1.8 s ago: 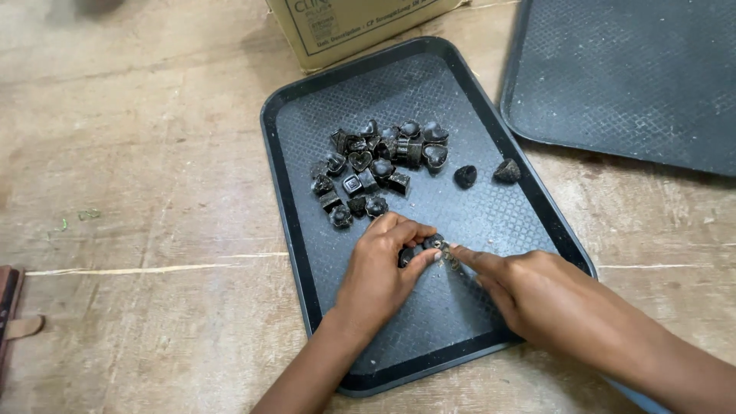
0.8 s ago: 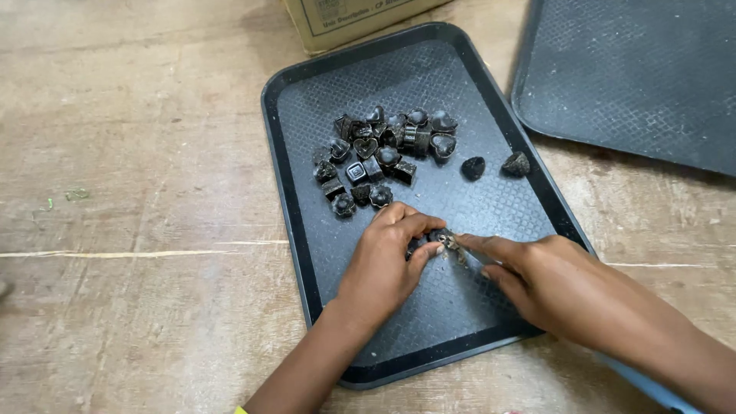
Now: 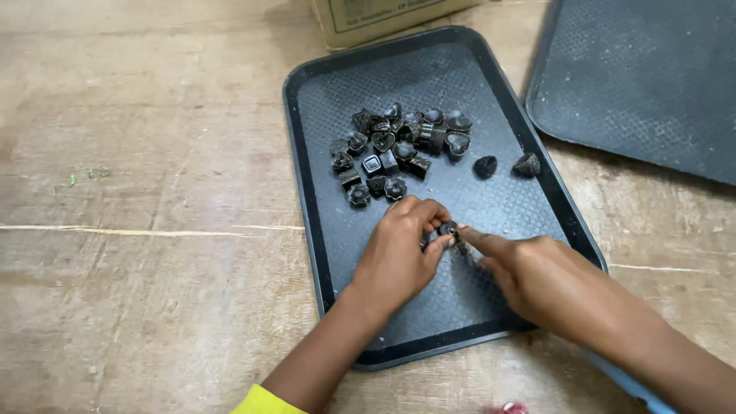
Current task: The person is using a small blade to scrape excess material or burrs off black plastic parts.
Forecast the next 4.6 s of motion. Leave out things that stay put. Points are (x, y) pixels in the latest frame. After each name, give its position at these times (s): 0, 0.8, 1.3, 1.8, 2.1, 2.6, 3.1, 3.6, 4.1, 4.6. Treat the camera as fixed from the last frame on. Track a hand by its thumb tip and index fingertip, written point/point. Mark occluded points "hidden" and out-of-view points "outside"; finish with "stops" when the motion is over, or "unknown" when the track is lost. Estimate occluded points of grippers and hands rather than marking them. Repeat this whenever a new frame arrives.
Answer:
knife with light blue handle: (563, 329) (553, 234) (543, 231) (539, 236) (540, 239) (537, 233) (548, 235) (538, 237) (534, 236) (542, 251)
small black molded piece: (447, 231) (466, 239) (477, 243) (477, 251) hidden hidden hidden (491, 233) (481, 225) (491, 219)
left hand: (449, 240)/(445, 219) (461, 233)/(468, 223) (469, 241)/(474, 226) (465, 244)/(469, 236) (464, 253)/(476, 234) (457, 229)/(468, 215) (440, 228)/(448, 204) (462, 243)/(468, 226) (462, 236)/(466, 223) (469, 234)/(475, 224)
right hand: (488, 263)/(466, 231) (489, 251)/(458, 199) (474, 271)/(458, 212) (478, 274)/(452, 216) (474, 267)/(444, 226) (471, 254)/(446, 212) (478, 248)/(450, 199) (478, 252)/(463, 195) (486, 246)/(478, 210) (498, 217)/(479, 216)

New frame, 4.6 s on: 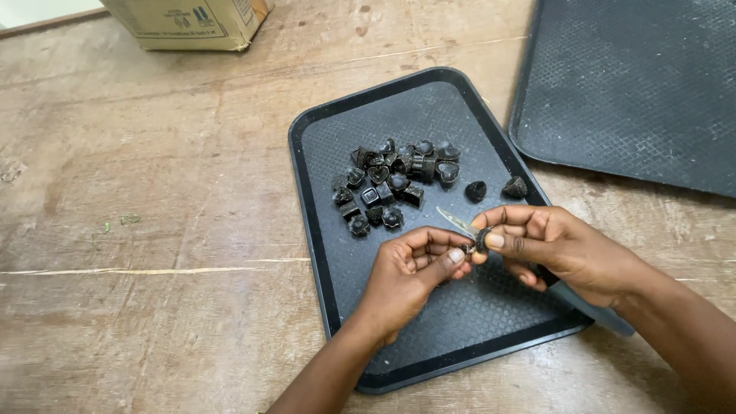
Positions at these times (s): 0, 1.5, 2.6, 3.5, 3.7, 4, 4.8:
knife with light blue handle: (535, 269) (528, 258) (511, 253) (567, 240) (549, 256) (532, 258) (535, 252)
small black molded piece: (483, 240) (481, 268) hidden (443, 262) (440, 271) (440, 255) (465, 256)
left hand: (463, 256)/(469, 245) (466, 268)/(468, 263) (456, 246)/(459, 236) (444, 287)/(437, 259) (447, 297)/(448, 266) (443, 271)/(450, 241) (458, 265)/(464, 248)
right hand: (489, 238)/(473, 238) (481, 288)/(448, 238) (474, 265)/(449, 224) (531, 231)/(503, 182) (524, 250)/(516, 217) (496, 251)/(482, 226) (470, 286)/(446, 232)

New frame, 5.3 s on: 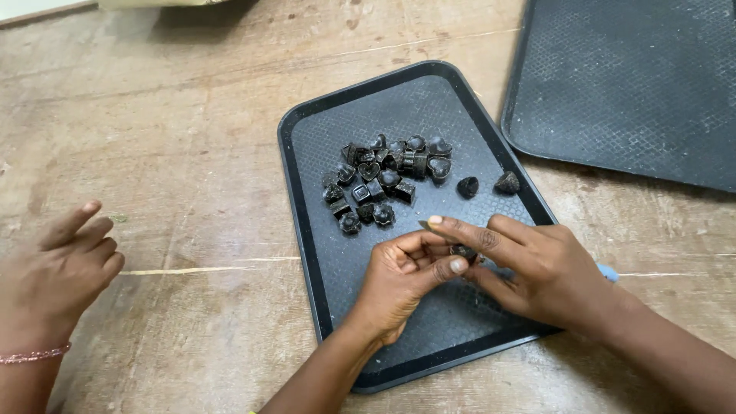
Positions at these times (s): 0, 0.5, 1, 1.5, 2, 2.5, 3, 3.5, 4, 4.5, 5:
knife with light blue handle: (517, 248) (506, 245) (511, 247) (509, 250) (535, 243) (518, 251) (513, 258) (511, 256) (504, 263) (525, 239) (550, 197)
small black molded piece: (462, 253) (454, 251) (450, 243) (447, 236) (443, 228) (459, 244) (467, 266) hidden hidden hidden hidden
left hand: (460, 264)/(459, 245) (458, 262)/(460, 243) (453, 253)/(453, 228) (444, 244)/(450, 231) (436, 232)/(443, 212) (443, 242)/(447, 239) (454, 263)/(459, 244) (452, 259)/(458, 252) (452, 258)/(455, 244) (427, 242)/(434, 214) (431, 246)/(439, 211)
right hand: (463, 275)/(439, 220) (461, 271)/(434, 222) (457, 265)/(432, 226) (457, 261)/(434, 215) (472, 247)/(458, 192) (458, 269)/(443, 216) (459, 292)/(439, 236) (456, 282)/(431, 242) (457, 282)/(424, 254) (474, 246)/(442, 216) (479, 199)/(486, 159)

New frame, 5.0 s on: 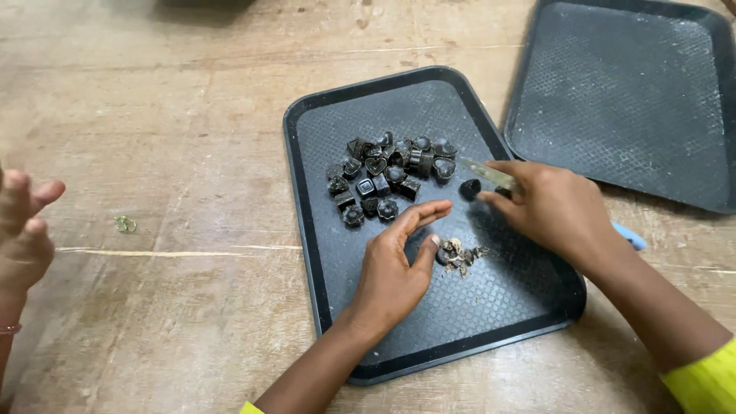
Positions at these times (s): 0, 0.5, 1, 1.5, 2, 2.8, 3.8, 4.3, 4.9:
knife with light blue handle: (550, 201) (518, 232) (541, 240) (535, 237) (517, 241) (514, 244) (525, 244) (519, 252) (527, 224)
black rounded cone piece: (469, 189) (459, 233) (447, 231) (453, 227) (470, 238) (468, 239) (461, 235) (431, 216) (435, 215)
left hand: (437, 239)/(447, 205) (450, 234)/(450, 202) (435, 219)/(445, 220) (454, 238)/(455, 216) (467, 248)/(465, 230) (468, 251)/(464, 233) (461, 247)/(462, 232) (435, 224)/(433, 209) (431, 224)/(435, 207)
right hand: (482, 199)/(490, 161) (453, 252)/(466, 216) (505, 215)/(494, 202) (465, 254)/(497, 220) (462, 259)/(492, 230) (461, 255)/(486, 231) (468, 259)/(487, 243) (457, 267)/(483, 252) (498, 225)/(484, 214)

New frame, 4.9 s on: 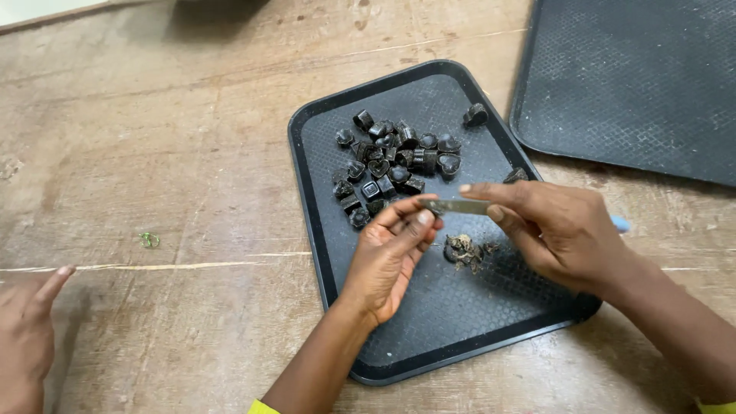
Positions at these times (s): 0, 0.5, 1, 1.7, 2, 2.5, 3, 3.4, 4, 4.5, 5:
knife with light blue handle: (524, 214) (497, 227) (488, 233) (486, 236) (486, 237) (501, 222) (500, 217) (496, 224) (491, 225) (486, 230) (484, 230)
black rounded cone piece: (431, 210) (443, 236) (437, 247) hidden hidden hidden (448, 227) (454, 234) (460, 243) (463, 252) (463, 245)
left hand: (428, 219)/(432, 202) (453, 240)/(456, 237) (455, 249)/(458, 240) (451, 248)/(453, 238) (451, 245)/(459, 236) (418, 241)/(437, 202) (441, 239)/(440, 218) (441, 234)/(444, 228) (448, 239)/(456, 237) (449, 246)/(454, 241) (447, 241)/(452, 242)
right hand: (495, 217)/(480, 206) (460, 266)/(444, 215) (458, 267)/(433, 225) (455, 262)/(434, 238) (453, 260)/(423, 238) (456, 255)/(433, 217) (465, 236)/(442, 200) (461, 254)/(439, 210) (457, 261)/(435, 215) (456, 265)/(430, 227) (454, 265)/(426, 227)

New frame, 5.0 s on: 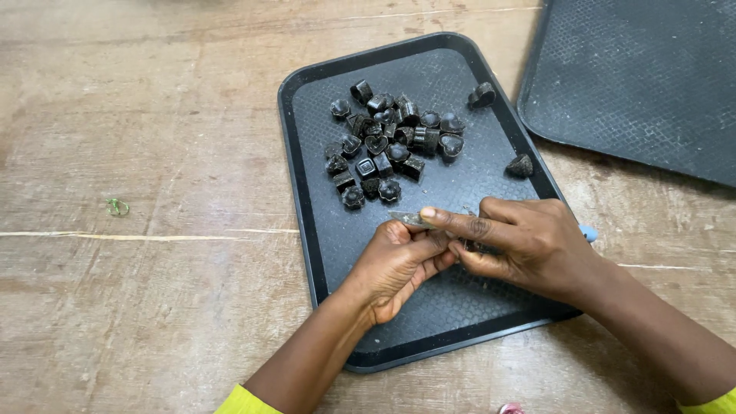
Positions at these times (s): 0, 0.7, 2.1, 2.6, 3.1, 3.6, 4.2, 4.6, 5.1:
knife with light blue handle: (492, 224) (497, 220) (523, 206) (507, 212) (505, 218) (491, 234) (517, 212) (576, 190) (562, 196)
black rounded cone piece: (468, 237) (469, 227) (457, 215) (465, 224) (469, 233) (467, 228) (465, 222) hidden hidden
left hand: (451, 233)/(456, 234) (459, 239)/(462, 220) (446, 228)/(459, 199) (453, 228)/(459, 209) (454, 233)/(460, 222) (455, 239)/(464, 218) (440, 227)/(439, 205) (449, 247)/(464, 205) (465, 251)/(484, 220)
right hand: (456, 258)/(432, 217) (466, 255)/(445, 199) (500, 201)/(465, 172) (466, 253)/(456, 189) (462, 262)/(449, 200) (459, 256)/(436, 212) (463, 244)/(442, 185) (515, 195)/(516, 140) (499, 193)/(523, 180)

